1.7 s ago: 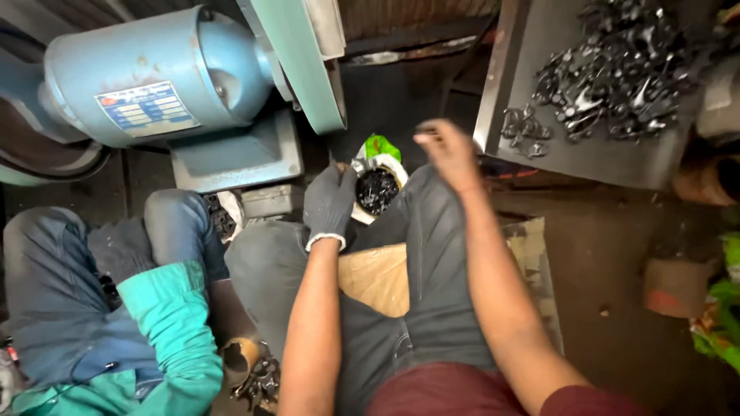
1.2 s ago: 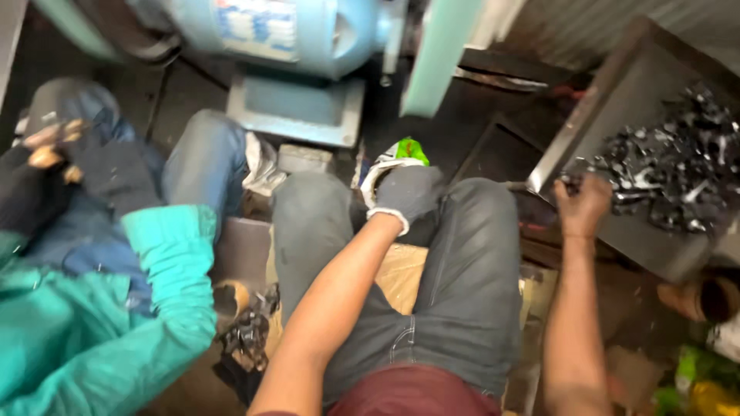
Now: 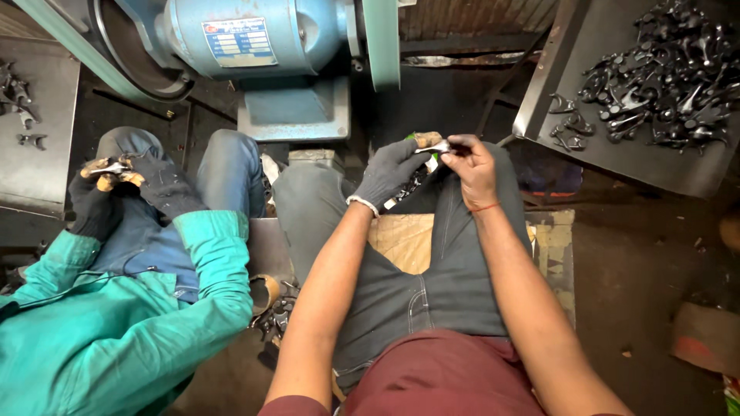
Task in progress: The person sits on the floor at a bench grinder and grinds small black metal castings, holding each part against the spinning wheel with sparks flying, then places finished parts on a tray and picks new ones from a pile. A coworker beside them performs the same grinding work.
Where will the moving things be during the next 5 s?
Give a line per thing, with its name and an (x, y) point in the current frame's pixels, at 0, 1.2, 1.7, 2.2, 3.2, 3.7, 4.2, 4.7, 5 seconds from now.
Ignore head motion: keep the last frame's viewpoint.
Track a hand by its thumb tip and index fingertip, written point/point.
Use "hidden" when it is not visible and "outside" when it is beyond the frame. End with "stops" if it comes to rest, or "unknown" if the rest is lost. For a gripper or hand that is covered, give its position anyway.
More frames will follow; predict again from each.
small black forked metal casting: (437, 147) (393, 112) hidden hidden hidden hidden hidden hidden hidden
small black forked metal casting: (562, 104) (562, 104) (562, 104) (567, 104) (431, 155) (400, 115) (403, 98) hidden hidden
left hand: (425, 155)/(424, 150) (391, 115)/(392, 122) (401, 129)/(398, 133) (431, 148)/(425, 148) (425, 149)/(433, 145) (398, 125)/(401, 129) (399, 107)/(397, 115) (413, 146)/(407, 147) (430, 155)/(421, 158)
right hand: (444, 158)/(452, 141) (403, 116)/(401, 129) (460, 122)/(463, 117) (564, 116)/(576, 100) (439, 171)/(443, 150) (419, 126)/(412, 140) (414, 109)/(408, 122) (572, 118)/(591, 117) (571, 117)/(600, 109)

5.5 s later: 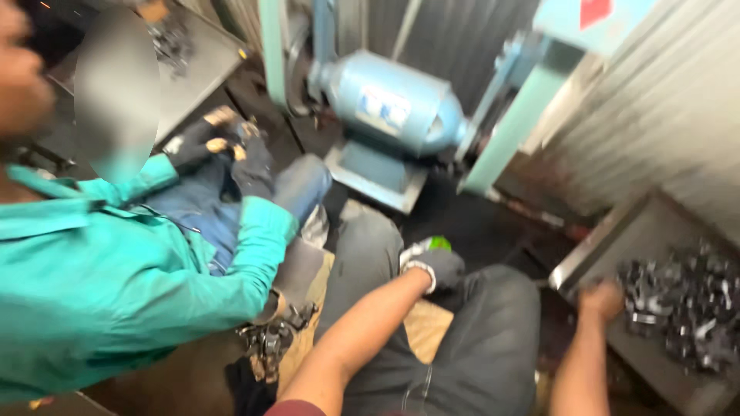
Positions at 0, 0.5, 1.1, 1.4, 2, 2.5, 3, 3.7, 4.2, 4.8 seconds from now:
small black forked metal casting: (551, 284) (486, 254) (480, 257) (485, 258) (458, 224) (473, 216) hidden hidden hidden hidden
small black forked metal casting: hidden hidden (594, 298) (594, 298) (594, 298) (594, 298) (591, 303) (489, 272) (480, 228) (473, 211)
left hand: (459, 281)/(457, 278) (479, 262)/(484, 265) (473, 256)/(477, 233) (480, 258)/(486, 247) (456, 225)/(447, 232) (463, 221)/(459, 225) (471, 260)/(464, 259) (480, 266)/(485, 265) (465, 235)/(466, 237) (462, 221)/(456, 229)
right hand: (583, 275)/(601, 270) (487, 257)/(495, 244) (473, 267)/(484, 254) (479, 272)/(487, 261) (460, 231)/(450, 239) (470, 229)/(466, 236) (575, 305)/(594, 306) (480, 275)/(479, 274) (475, 242)/(464, 249) (469, 223)/(459, 233)

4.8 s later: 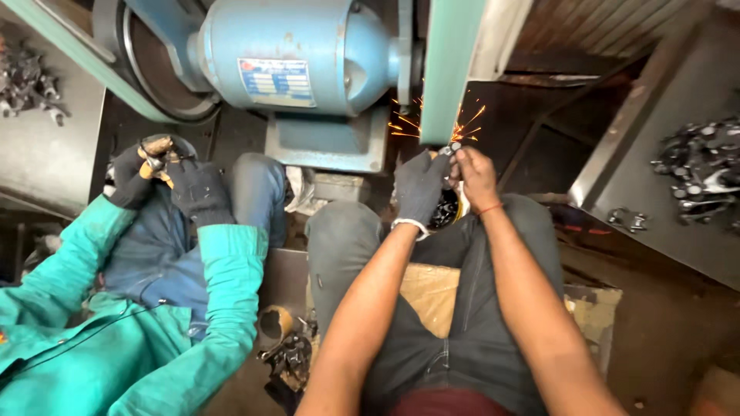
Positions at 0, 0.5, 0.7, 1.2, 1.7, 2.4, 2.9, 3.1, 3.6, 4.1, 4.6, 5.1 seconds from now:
small black forked metal casting: (637, 222) (626, 213) (623, 210) (618, 164) (470, 209) (439, 175) (447, 151) hidden hidden hidden hidden hidden
small black forked metal casting: (619, 216) (619, 216) (619, 216) (619, 216) (619, 216) (619, 216) (619, 216) (619, 216) (624, 210) (469, 219) (469, 223) (438, 159)
left hand: (443, 157)/(441, 166) (449, 192)/(439, 191) (470, 207)/(458, 206) (486, 206)/(490, 196) (463, 204)/(467, 191) (436, 173)/(437, 175) (440, 157)/(440, 159) (438, 176)/(434, 180) (475, 203)/(472, 195) (469, 219)/(472, 200) (464, 221)/(471, 206) (435, 165)/(432, 168)
right hand: (457, 148)/(449, 162) (605, 202)/(611, 186) (622, 207)/(629, 192) (599, 165)/(618, 151) (471, 197)/(475, 184) (446, 177)/(444, 184) (451, 153)/(447, 161) (487, 174)/(492, 169) (624, 201)/(641, 199) (481, 207)/(474, 205) (477, 216)/(478, 210) (446, 158)/(442, 172)

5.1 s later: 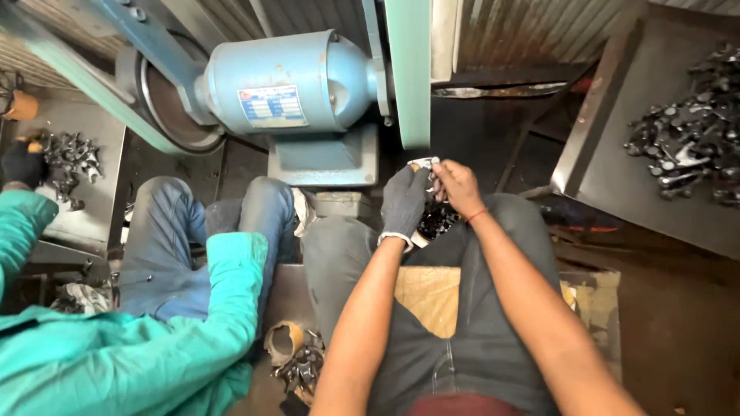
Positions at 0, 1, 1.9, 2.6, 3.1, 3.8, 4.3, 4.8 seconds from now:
small black forked metal casting: hidden hidden (465, 204) (452, 189) (427, 159) hidden hidden hidden
small black forked metal casting: hidden hidden hidden hidden hidden (646, 151) (623, 182) (459, 201)
left hand: (423, 170)/(421, 174) (456, 206)/(449, 204) (458, 208)/(459, 180) (440, 190)/(443, 181) (423, 163)/(424, 171) (451, 199)/(444, 198) (465, 215)/(457, 214) (453, 206)/(454, 176)
right hand: (434, 165)/(433, 179) (642, 133)/(669, 121) (468, 213)/(478, 197) (457, 198)/(455, 204) (439, 159)/(435, 171) (627, 161)/(639, 154) (609, 179)/(621, 173) (475, 205)/(469, 200)

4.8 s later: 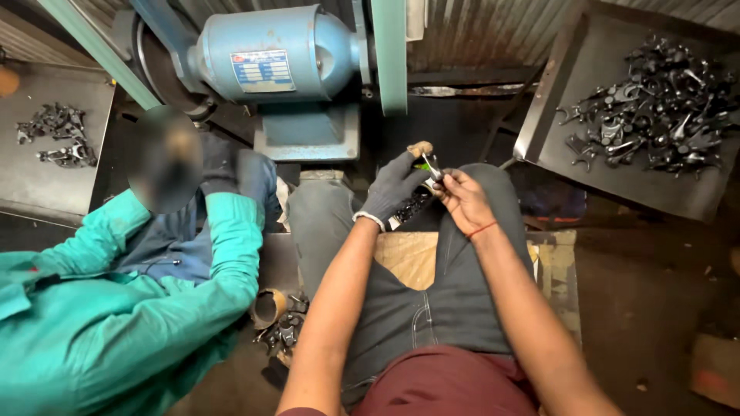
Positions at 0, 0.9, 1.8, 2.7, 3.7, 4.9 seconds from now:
small black forked metal casting: (432, 170) (432, 162) (412, 142) hidden hidden hidden
small black forked metal casting: (577, 143) (577, 143) hidden (442, 156) (399, 126) hidden
left hand: (427, 171)/(427, 145) (423, 160)/(428, 157) (403, 143)/(401, 148) (438, 167)/(434, 150) (398, 137)/(397, 143) (440, 168)/(442, 148)
right hand: (447, 176)/(442, 172) (443, 172)/(437, 170) (431, 143)/(430, 147) (455, 164)/(458, 152) (410, 138)/(405, 152) (533, 143)/(554, 127)

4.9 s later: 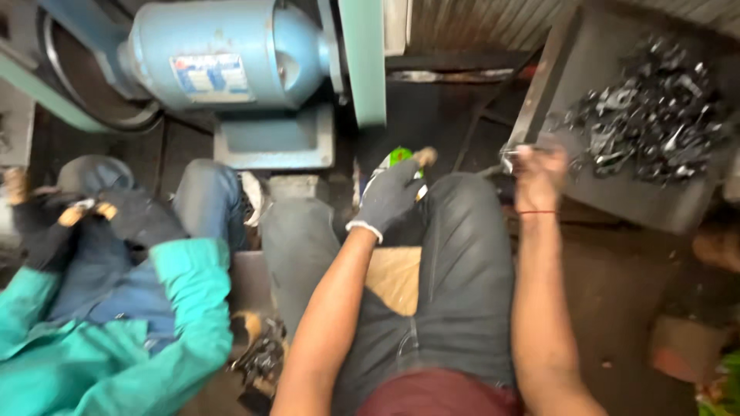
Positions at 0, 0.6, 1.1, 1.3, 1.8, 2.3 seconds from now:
small black forked metal casting: (510, 157) (403, 196) (398, 193) (395, 190) (420, 176) (419, 180)
left hand: (423, 182)/(425, 160) (402, 175)/(406, 158) (390, 176)/(394, 171) (384, 172)/(390, 176) (408, 181)/(409, 154) (409, 183)/(417, 167)
right hand: (521, 149)/(542, 131) (414, 195)/(421, 169) (401, 205)/(408, 195) (405, 200)/(409, 194) (435, 183)/(430, 179) (427, 190)/(425, 184)

